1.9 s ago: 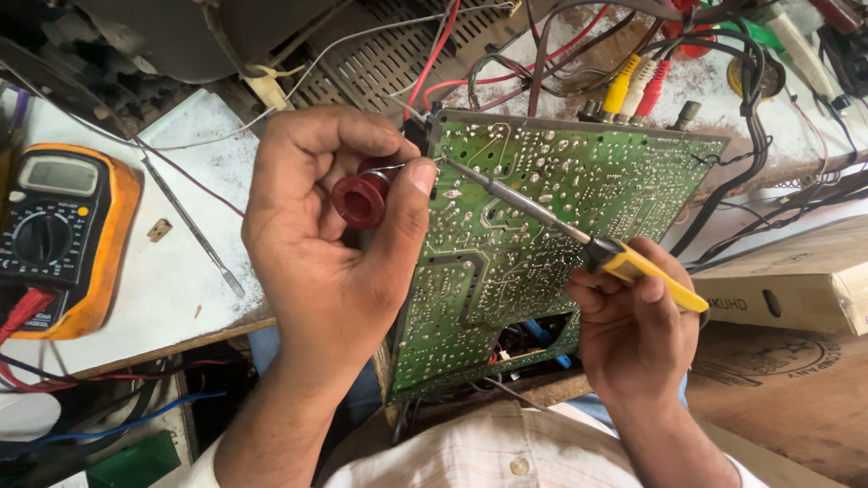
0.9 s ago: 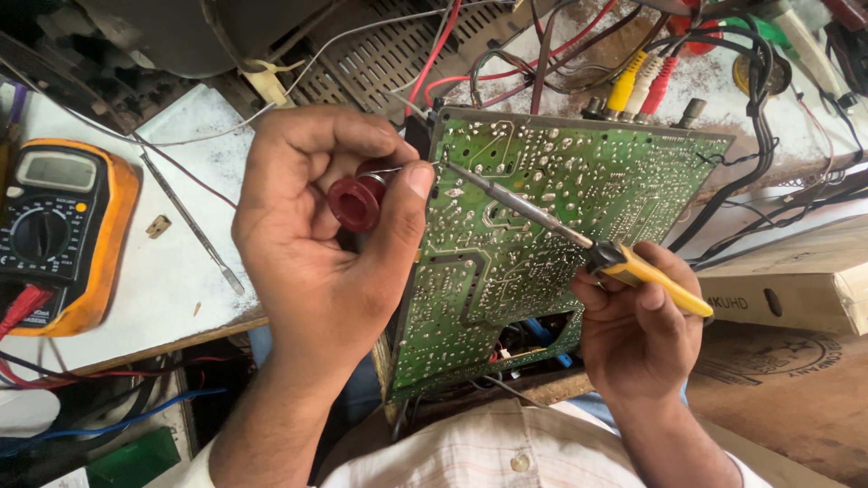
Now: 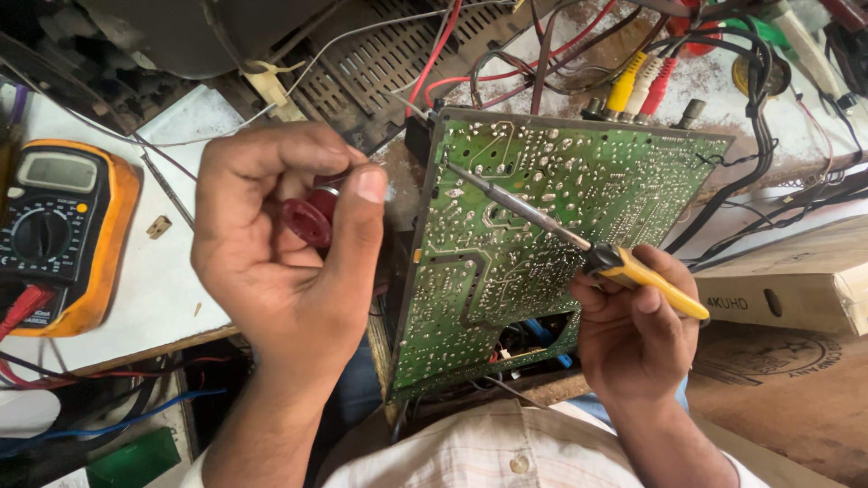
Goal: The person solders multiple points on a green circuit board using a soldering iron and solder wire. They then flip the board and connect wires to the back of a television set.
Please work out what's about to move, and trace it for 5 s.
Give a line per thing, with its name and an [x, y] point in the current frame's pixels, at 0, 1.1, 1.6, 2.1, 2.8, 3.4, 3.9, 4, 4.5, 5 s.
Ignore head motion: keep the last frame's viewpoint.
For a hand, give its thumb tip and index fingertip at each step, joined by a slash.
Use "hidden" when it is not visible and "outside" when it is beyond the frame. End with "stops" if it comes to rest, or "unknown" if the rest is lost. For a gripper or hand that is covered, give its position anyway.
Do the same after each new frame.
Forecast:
yellow-handled soldering iron: [605, 259] [627, 266] [615, 265] [612, 269] [613, 269] [669, 259] [643, 268] [641, 268] [638, 268] [645, 266]
red spool of solder wire: [311, 217] [282, 271] [286, 268] [286, 267] [285, 254] [293, 258] [405, 251] [420, 239] [471, 217] [415, 223]
left hand: [368, 177]/[322, 166] [332, 229]/[305, 247] [332, 229]/[310, 242] [334, 229]/[314, 242] [324, 234]/[313, 233] [328, 226]/[284, 269] [456, 200]/[416, 202] [472, 197]/[439, 205] [494, 179]/[496, 181] [460, 195]/[440, 179]
right hand: [654, 296]/[641, 256] [674, 306]/[669, 270] [657, 309]/[660, 271] [651, 317]/[658, 282] [664, 317]/[658, 276] [712, 307]/[706, 277] [688, 316]/[689, 277] stops

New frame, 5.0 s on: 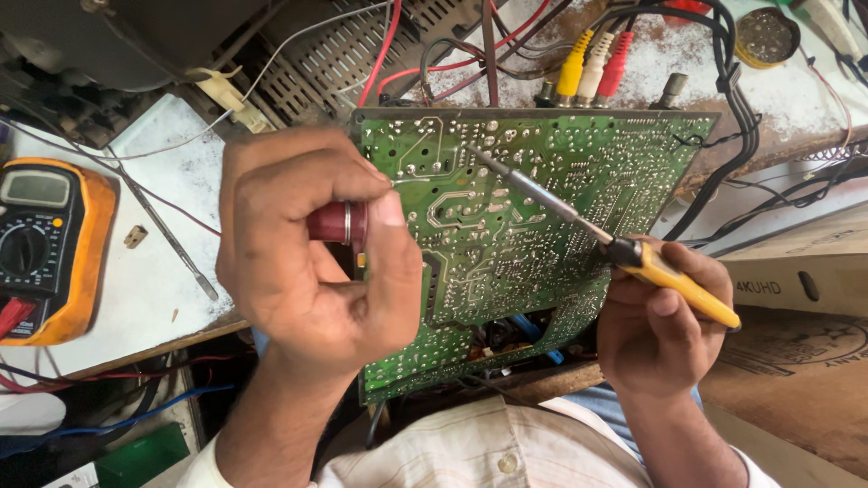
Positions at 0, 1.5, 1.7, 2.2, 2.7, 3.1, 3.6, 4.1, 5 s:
yellow-handled soldering iron: [625, 252] [652, 213] [650, 223] [682, 249] [637, 274] [593, 313] [559, 328] [541, 349] [544, 347]
red spool of solder wire: [338, 224] [382, 223] [389, 226] [241, 277] [198, 342] [272, 303] [315, 288] [316, 282] [318, 272]
left hand: [388, 191]/[359, 176] [431, 185]/[394, 187] [432, 187]/[405, 184] [297, 234]/[250, 231] [256, 279]/[205, 314] [309, 265]/[280, 271] [332, 256]/[302, 278] [329, 258]/[306, 272] [348, 245]/[320, 260]
right hand: [671, 301]/[672, 262] [744, 242]/[699, 239] [730, 261]/[707, 233] [745, 295]/[731, 263] [699, 314]/[690, 289] [632, 360]/[660, 337] [576, 369]/[604, 360] [555, 380]/[569, 393] [559, 388]/[581, 385]

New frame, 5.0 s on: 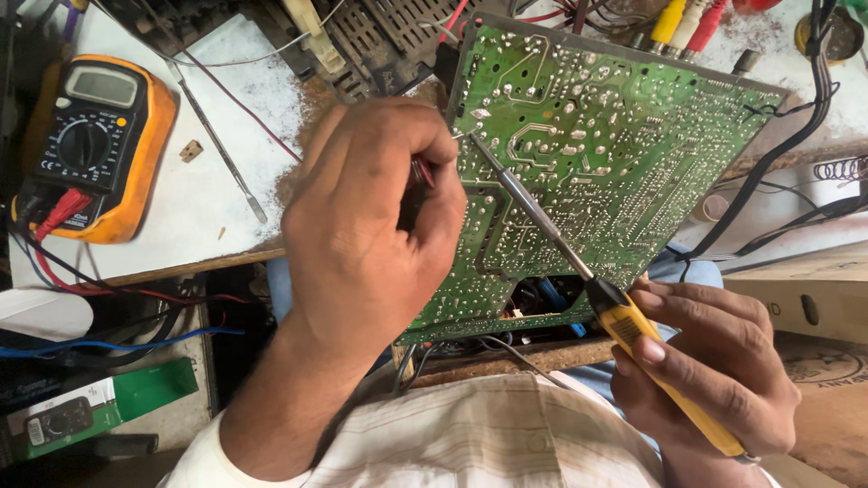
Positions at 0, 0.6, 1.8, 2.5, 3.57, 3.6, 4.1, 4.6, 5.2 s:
yellow-handled soldering iron: [605, 297] [578, 303] [599, 299] [591, 305] [615, 294] [610, 295] [599, 291] stops
red spool of solder wire: [420, 172] [418, 182] [360, 153] [416, 174] [412, 175] [413, 173] [419, 172] [416, 169] [379, 157]
left hand: [446, 155]/[433, 153] [444, 150]/[439, 149] [396, 141]/[383, 120] [444, 161]/[404, 123] [444, 161]/[413, 127] [445, 161]/[413, 127] [443, 166]/[421, 127] [440, 163]/[418, 123] [413, 134]/[398, 111]
right hand: [614, 339]/[643, 333] [576, 352]/[591, 371] [608, 334]/[631, 343] [606, 333]/[633, 340] [634, 351]/[671, 331] [630, 350]/[667, 330] [619, 348]/[652, 325] [615, 348]/[654, 326] [611, 345]/[645, 323]

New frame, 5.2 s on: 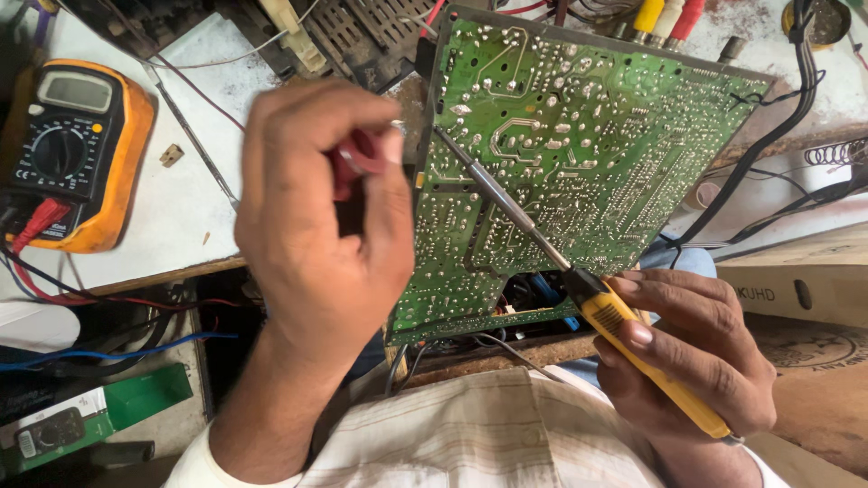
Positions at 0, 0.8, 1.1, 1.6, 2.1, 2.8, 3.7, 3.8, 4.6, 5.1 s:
yellow-handled soldering iron: [582, 286] [584, 287] [601, 288] [598, 296] [595, 293] [595, 301] [567, 310] [567, 312] [590, 308] [591, 308]
red spool of solder wire: [355, 159] [318, 160] [330, 171] [368, 169] [396, 169] [401, 176] [410, 170] [402, 170] [405, 167] [437, 174]
left hand: [391, 134]/[372, 111] [359, 138]/[343, 131] [369, 147]/[352, 131] [405, 156]/[339, 121] [431, 154]/[364, 120] [432, 173]/[381, 133] [436, 163]/[399, 132] [433, 155]/[393, 132] [429, 170]/[374, 129] [456, 184]/[413, 129]
right hand: [601, 342]/[634, 319] [604, 342]/[639, 320] [616, 344]/[656, 322] [624, 343]/[658, 328] [614, 341]/[650, 322] [616, 343]/[652, 332] [566, 355]/[582, 374] [566, 357]/[579, 373] [608, 333]/[626, 347] [614, 332]/[631, 344]

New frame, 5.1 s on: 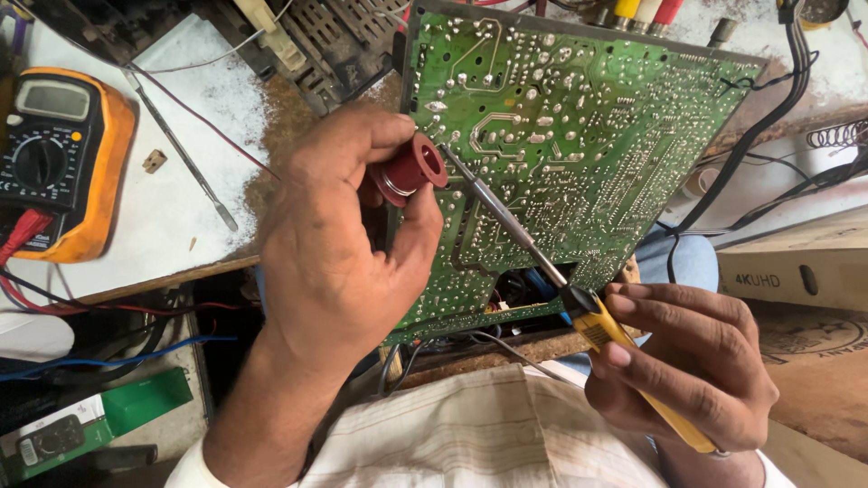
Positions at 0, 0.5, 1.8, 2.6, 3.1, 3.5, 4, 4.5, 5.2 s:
yellow-handled soldering iron: [578, 301] [584, 301] [692, 286] [649, 285] [707, 245] [696, 245] [696, 242] [690, 238] [691, 237]
red spool of solder wire: [408, 169] [390, 174] [275, 232] [305, 219] [346, 251] [492, 222] [565, 194] hidden hidden
left hand: [431, 179]/[377, 124] [414, 180]/[357, 137] [333, 178]/[307, 206] [359, 178]/[343, 168] [419, 180]/[367, 215] [542, 169]/[527, 176] [576, 120]/[593, 148] [575, 133]/[589, 157] [570, 132]/[576, 158]
right hand: [603, 325]/[617, 336] [604, 331]/[627, 335] [728, 338]/[759, 310] [706, 338]/[724, 302] [759, 284]/[752, 252] [745, 278]/[736, 249] [743, 279]/[736, 253] [736, 275]/[732, 249] [743, 272]/[731, 246]

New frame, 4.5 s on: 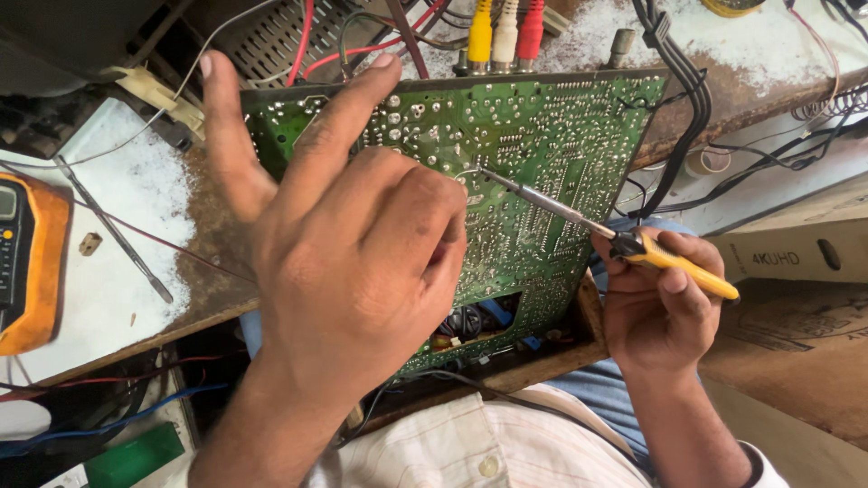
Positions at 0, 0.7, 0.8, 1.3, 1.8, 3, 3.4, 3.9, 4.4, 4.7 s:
yellow-handled soldering iron: [628, 244] [630, 241] [638, 241] [632, 239] [630, 238] [629, 233] [629, 234] [631, 234] [629, 232] [642, 232]
left hand: [442, 182]/[449, 209] [437, 181]/[438, 212] [440, 178]/[435, 212] [455, 178]/[457, 202] [456, 177]/[455, 210] [458, 173]/[456, 200] stops
right hand: [677, 278]/[670, 250] [685, 273]/[671, 247] [690, 272]/[675, 241] [684, 270]/[673, 240] [685, 268]/[672, 240] [682, 264]/[672, 236] [681, 264]/[670, 239] [681, 264]/[673, 234] stops

